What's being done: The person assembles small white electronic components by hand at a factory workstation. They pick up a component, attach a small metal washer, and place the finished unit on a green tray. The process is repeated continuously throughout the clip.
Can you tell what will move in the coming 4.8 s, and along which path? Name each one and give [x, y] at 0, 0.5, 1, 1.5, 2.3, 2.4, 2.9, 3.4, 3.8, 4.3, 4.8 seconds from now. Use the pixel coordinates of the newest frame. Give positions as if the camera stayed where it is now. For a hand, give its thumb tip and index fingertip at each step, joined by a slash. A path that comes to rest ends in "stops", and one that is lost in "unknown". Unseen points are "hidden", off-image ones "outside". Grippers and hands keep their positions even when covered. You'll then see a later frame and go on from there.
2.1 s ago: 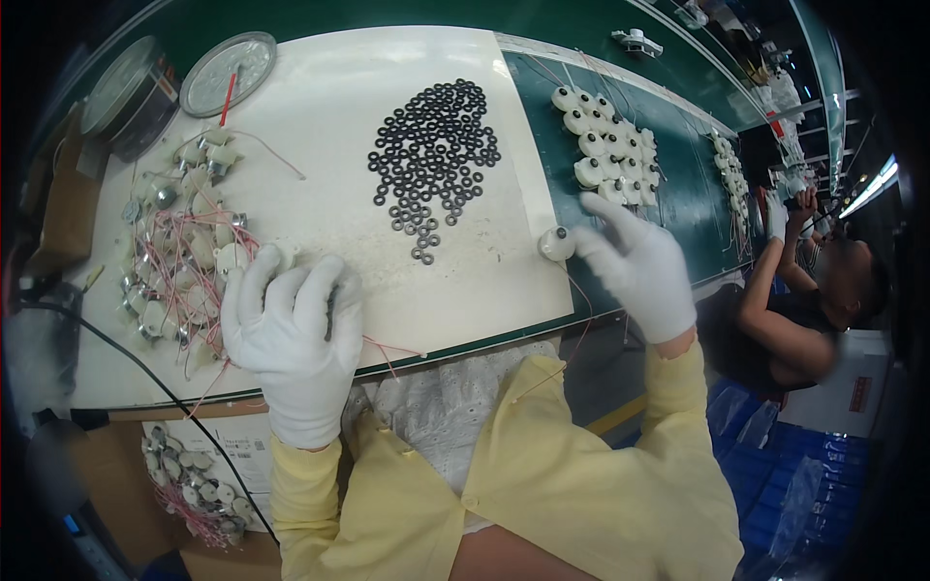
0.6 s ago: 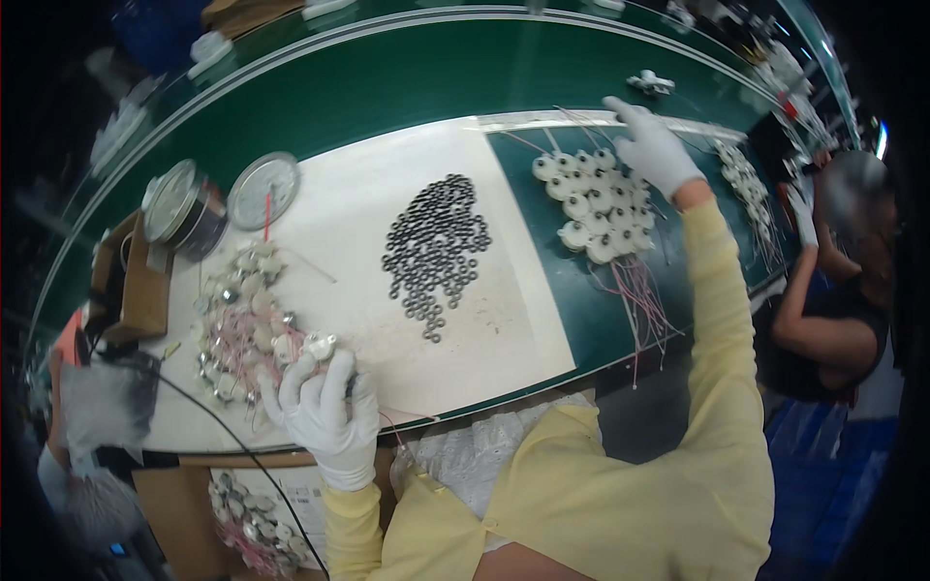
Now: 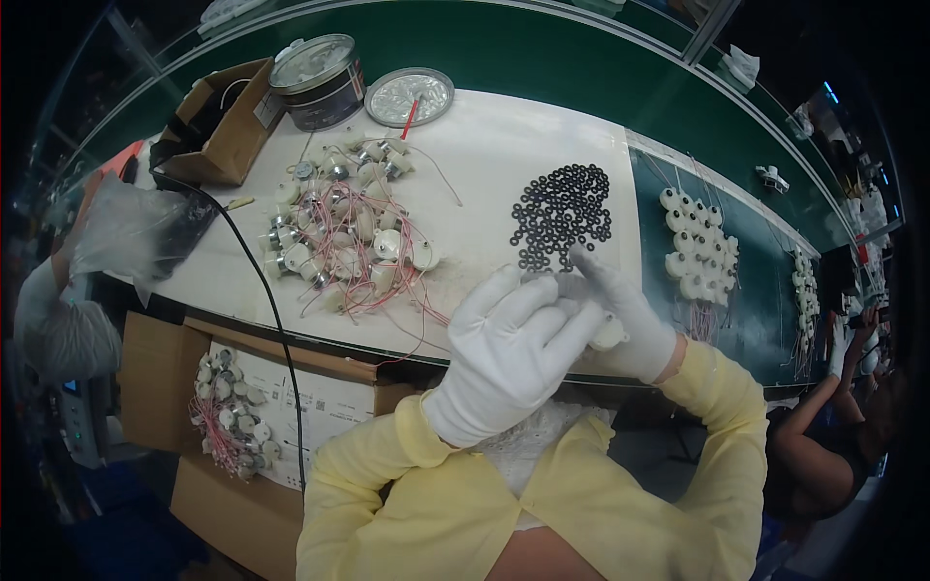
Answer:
white geared motor with wires: [604, 333] [611, 354] [615, 320] [618, 293] [618, 285] [618, 283] [607, 298] [567, 301] [566, 295] [570, 323] [596, 316]
white geared motor with wires: hidden hidden hidden hidden hidden hidden [436, 311] [495, 357] stops
left hand: [566, 329]/[593, 309] [404, 135]/[385, 122] [442, 219]/[427, 202] [463, 211]/[436, 213] [400, 339]/[414, 322] [396, 322]/[411, 303] [431, 308]/[439, 284] [503, 366]/[498, 332] [504, 366]/[497, 331] [504, 369]/[496, 335] [496, 371]/[493, 332]
right hand: [585, 241]/[527, 280] [626, 290]/[570, 293] [632, 324]/[616, 304] [616, 306]/[615, 277] [619, 290]/[621, 270] [617, 288]/[620, 269] [605, 298]/[602, 276] [568, 305]/[560, 283] [564, 288]/[560, 279] [556, 335]/[564, 312] [595, 309]/[598, 292]

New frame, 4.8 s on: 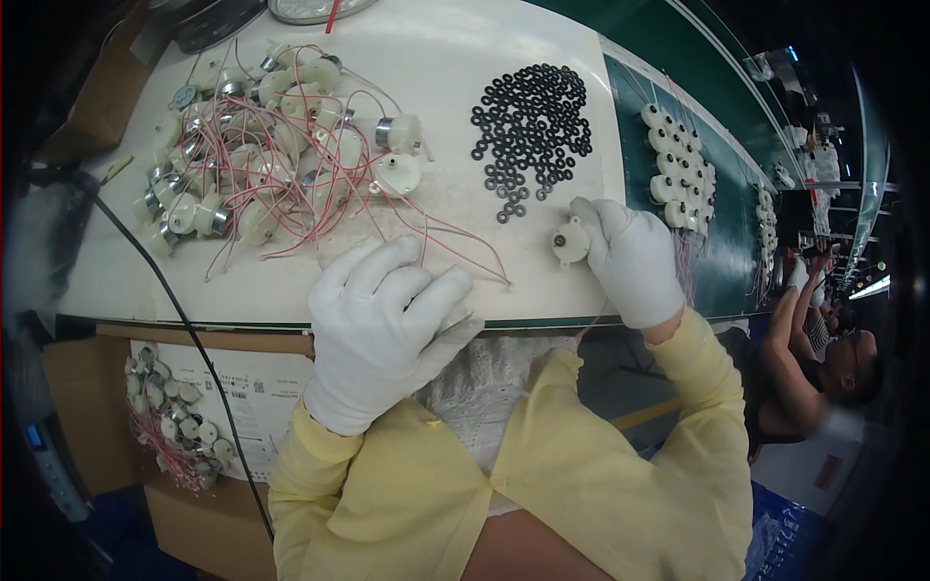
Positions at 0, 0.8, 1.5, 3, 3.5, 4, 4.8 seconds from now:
white geared motor with wires: [570, 243] [721, 226] [701, 147] hidden hidden hidden hidden
white geared motor with wires: [455, 312] [433, 324] [436, 321] [757, 242] [576, 234] [548, 214] [547, 232]
white geared motor with wires: [397, 174] [397, 174] [397, 174] hidden [453, 234] [465, 261] [463, 263]
left hand: [463, 323]/[457, 278] [437, 325]/[439, 279] [436, 320]/[436, 271] [400, 166]/[403, 117] [437, 233]/[449, 185] [460, 258]/[459, 206] [459, 258]/[460, 205]
right hand: [567, 234]/[571, 215] [711, 227]/[713, 198] [705, 152]/[689, 134] [758, 249]/[687, 156] [571, 230]/[555, 207] [541, 211]/[538, 193] [530, 234]/[547, 218]

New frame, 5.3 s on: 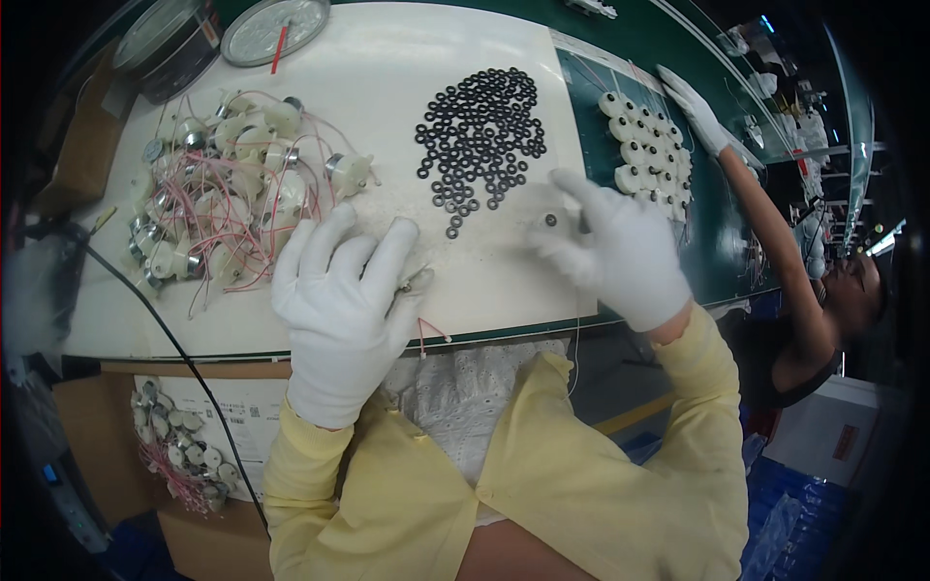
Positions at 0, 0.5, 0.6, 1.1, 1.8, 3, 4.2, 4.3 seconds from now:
white geared motor with wires: [551, 228] [703, 179] [722, 163] [680, 136] [677, 143] [677, 143] hidden hidden
white geared motor with wires: [413, 285] [381, 286] [386, 283] [368, 282] [360, 285] [358, 284] [363, 294] [369, 302]
left hand: [408, 277]/[405, 224] [394, 277]/[393, 226] [397, 276]/[397, 228] [379, 278]/[382, 227] [382, 277]/[380, 226] [377, 276]/[377, 227] [419, 320]/[346, 223] [430, 322]/[356, 217]
right hand: [540, 229]/[556, 199] [684, 187]/[687, 157] [702, 173]/[704, 150] [683, 154]/[666, 130] [684, 136]/[670, 126] [712, 79]/[714, 53] [637, 153]/[668, 72] [628, 181]/[662, 85]

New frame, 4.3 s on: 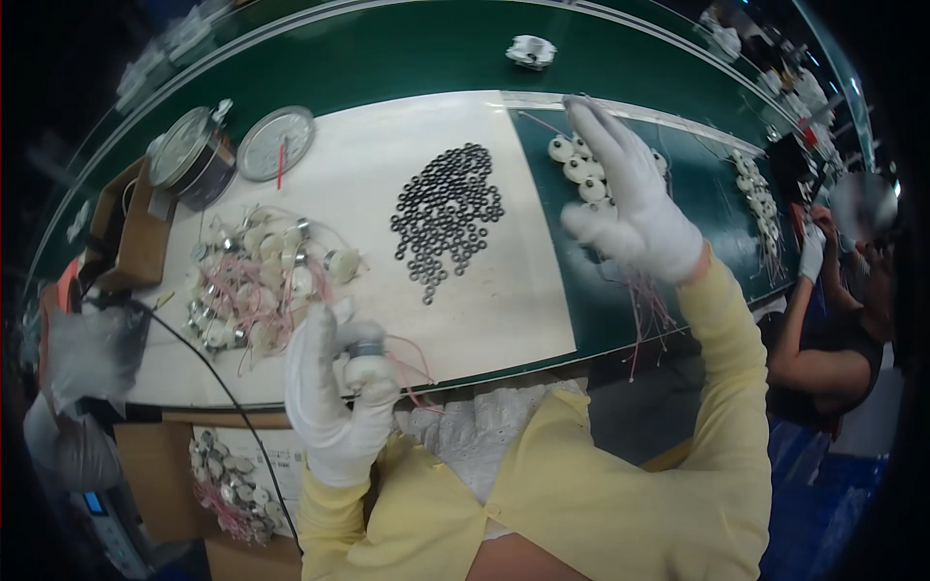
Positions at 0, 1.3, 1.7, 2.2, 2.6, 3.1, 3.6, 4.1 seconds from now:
white geared motor with wires: [365, 359] [546, 286] [558, 282] [547, 253] [543, 252] [542, 273] [543, 292] [672, 181]
left hand: [400, 370]/[337, 299] [388, 300]/[376, 283] [397, 335]/[377, 309] [385, 327]/[367, 314] [387, 328]/[369, 316] [386, 329]/[368, 317] [383, 329]/[367, 316] [377, 332]/[364, 315]
right hand: [564, 225]/[569, 124] [514, 302]/[517, 276] [527, 305]/[524, 265] [512, 262]/[495, 245] [508, 276]/[494, 249] [511, 289]/[494, 275] [520, 298]/[508, 287] [557, 267]/[558, 238]

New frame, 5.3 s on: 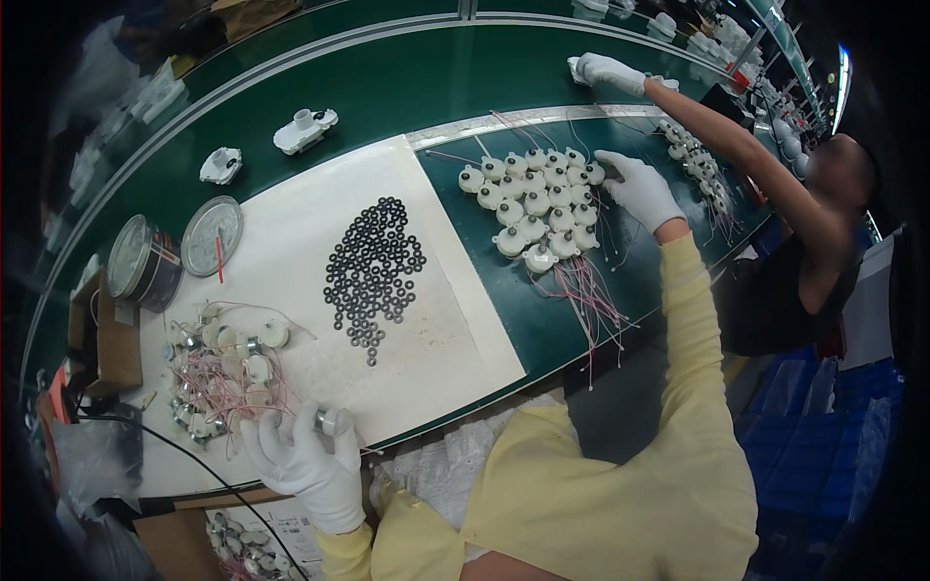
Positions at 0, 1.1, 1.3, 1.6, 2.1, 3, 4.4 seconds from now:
white geared motor with wires: [333, 421] [453, 417] [537, 266] [485, 294] [449, 314] [428, 308] [455, 336]
white geared motor with wires: [273, 333] [273, 333] [273, 333] [283, 326] [311, 349] [367, 391] [366, 392]
left hand: [330, 413]/[307, 408] [444, 454]/[416, 407] [377, 407]/[353, 370] [275, 326]/[262, 313] [348, 360]/[337, 344] [364, 390]/[339, 371] [363, 391]/[340, 373]
right hand: [607, 180]/[598, 157] [418, 473]/[341, 402] [479, 351]/[438, 197] [494, 343]/[440, 307] [438, 336]/[445, 312] [423, 309]/[421, 294] [451, 346]/[453, 326]

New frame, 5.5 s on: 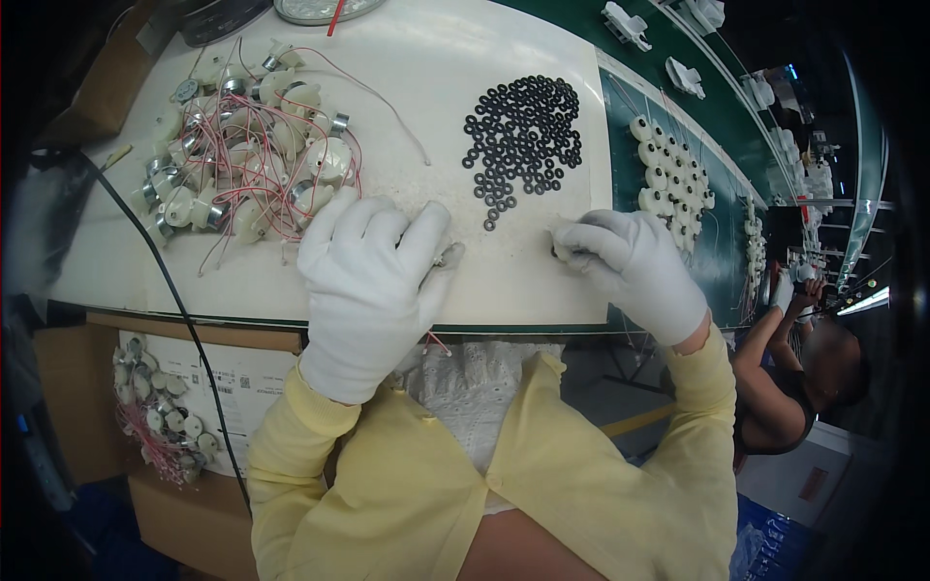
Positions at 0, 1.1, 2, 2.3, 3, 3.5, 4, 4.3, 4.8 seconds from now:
white geared motor with wires: [567, 247] [594, 241] [617, 272] [662, 254] [662, 254] [687, 251] [702, 249] [700, 217] hidden
white geared motor with wires: [445, 256] [443, 255] [421, 255] [417, 251] [414, 255] [411, 253] [407, 257] [406, 256] [421, 270]
left hand: [441, 251]/[436, 216] [438, 252]/[436, 217] [422, 252]/[429, 212] [421, 250]/[426, 210] [419, 249]/[426, 211] [411, 252]/[422, 207] [405, 251]/[417, 210] [406, 253]/[417, 209] [435, 273]/[431, 202]
right hand: [580, 261]/[565, 242] [605, 234]/[608, 230] [610, 294]/[630, 280] [679, 304]/[739, 214] [639, 341]/[665, 279] [556, 312]/[579, 229] [684, 252]/[695, 226] [698, 231]/[702, 196] [712, 248]/[731, 221]

